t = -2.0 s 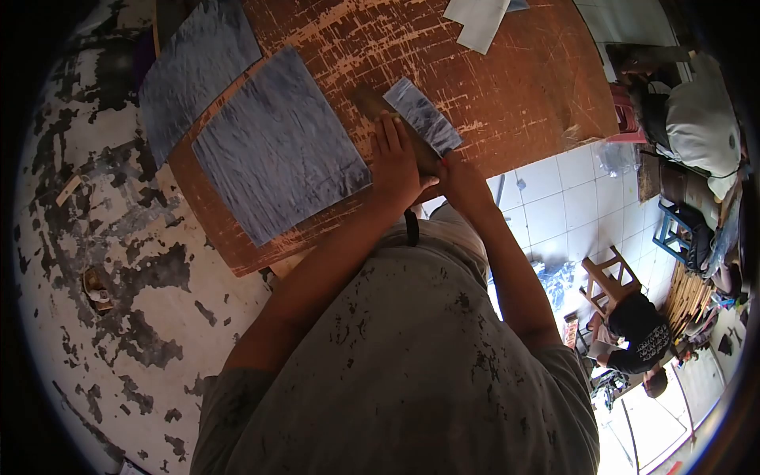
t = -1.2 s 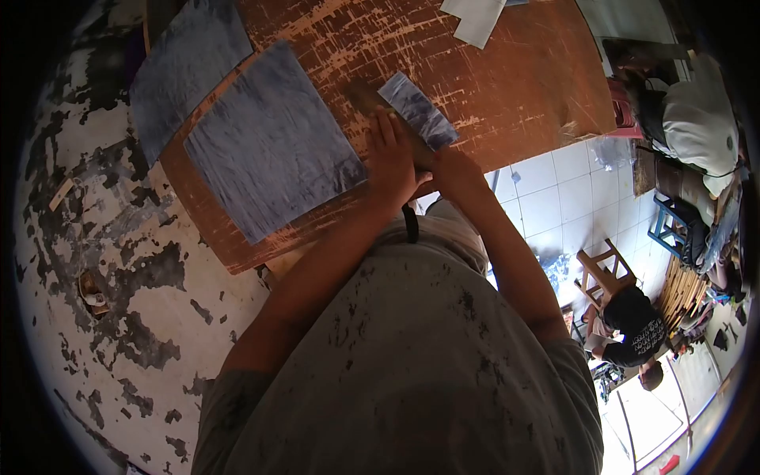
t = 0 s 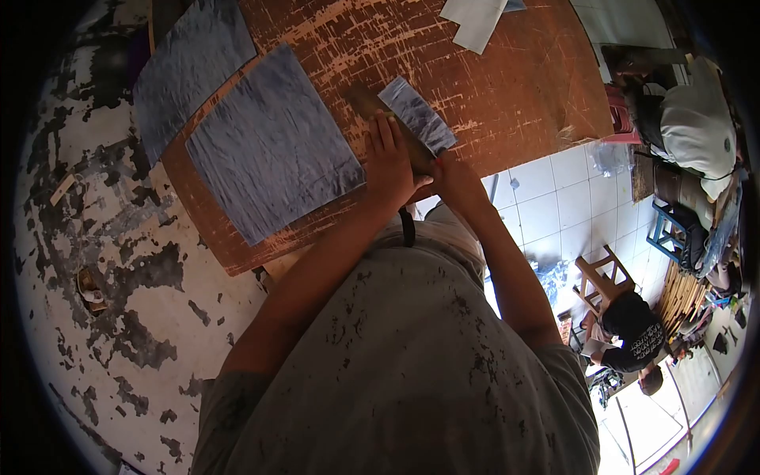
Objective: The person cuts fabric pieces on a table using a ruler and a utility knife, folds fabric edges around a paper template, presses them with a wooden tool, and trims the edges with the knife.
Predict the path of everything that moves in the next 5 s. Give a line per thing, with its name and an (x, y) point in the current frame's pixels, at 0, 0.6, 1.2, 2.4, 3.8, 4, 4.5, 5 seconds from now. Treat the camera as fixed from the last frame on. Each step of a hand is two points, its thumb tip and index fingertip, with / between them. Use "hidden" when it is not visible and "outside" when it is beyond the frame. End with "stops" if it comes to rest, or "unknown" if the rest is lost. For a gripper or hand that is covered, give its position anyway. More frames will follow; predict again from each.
right hand: (433, 164)/(442, 167) (437, 173)/(441, 167) (446, 183)/(453, 179) (431, 170)/(442, 168) (434, 164)/(445, 167) (434, 163)/(444, 167) (434, 173)/(442, 168) (444, 182)/(453, 183)

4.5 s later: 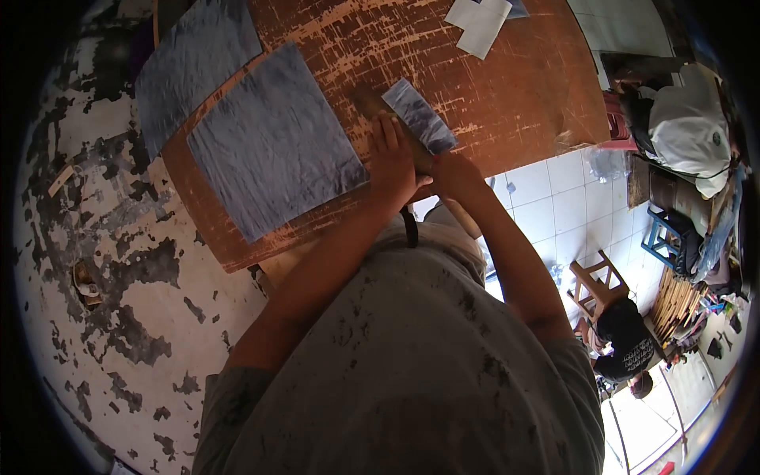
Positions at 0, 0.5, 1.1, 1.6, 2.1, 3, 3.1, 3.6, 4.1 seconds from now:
long wooden ruler: (418, 153) (418, 154) (416, 154) (417, 153) (417, 152) (400, 163) (398, 163) (391, 162) (386, 166)
red utility knife: hidden hidden (443, 164) (442, 162) (444, 157) (448, 146) (456, 141) (482, 174) (446, 174)
right hand: (434, 174)/(441, 169) (444, 183)/(452, 185) (436, 163)/(446, 167) (433, 163)/(445, 166) (433, 183)/(444, 178) (431, 155)/(454, 138) (432, 151)/(458, 135) (463, 144)/(474, 160) (434, 139)/(433, 149)

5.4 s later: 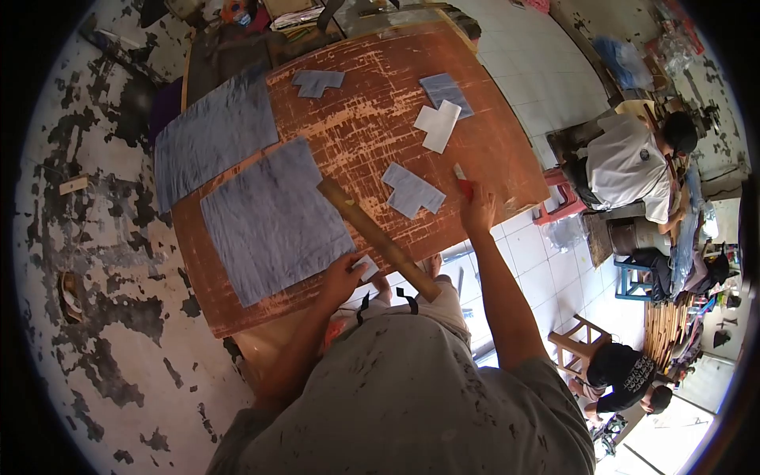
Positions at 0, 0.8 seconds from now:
red utility knife: (467, 190) (487, 190)
small gray fabric scrap: (366, 267) (477, 265)
left hand: (367, 265)/(363, 258) (473, 265)/(467, 266)
right hand: (465, 199)/(472, 183) (486, 267)/(482, 265)

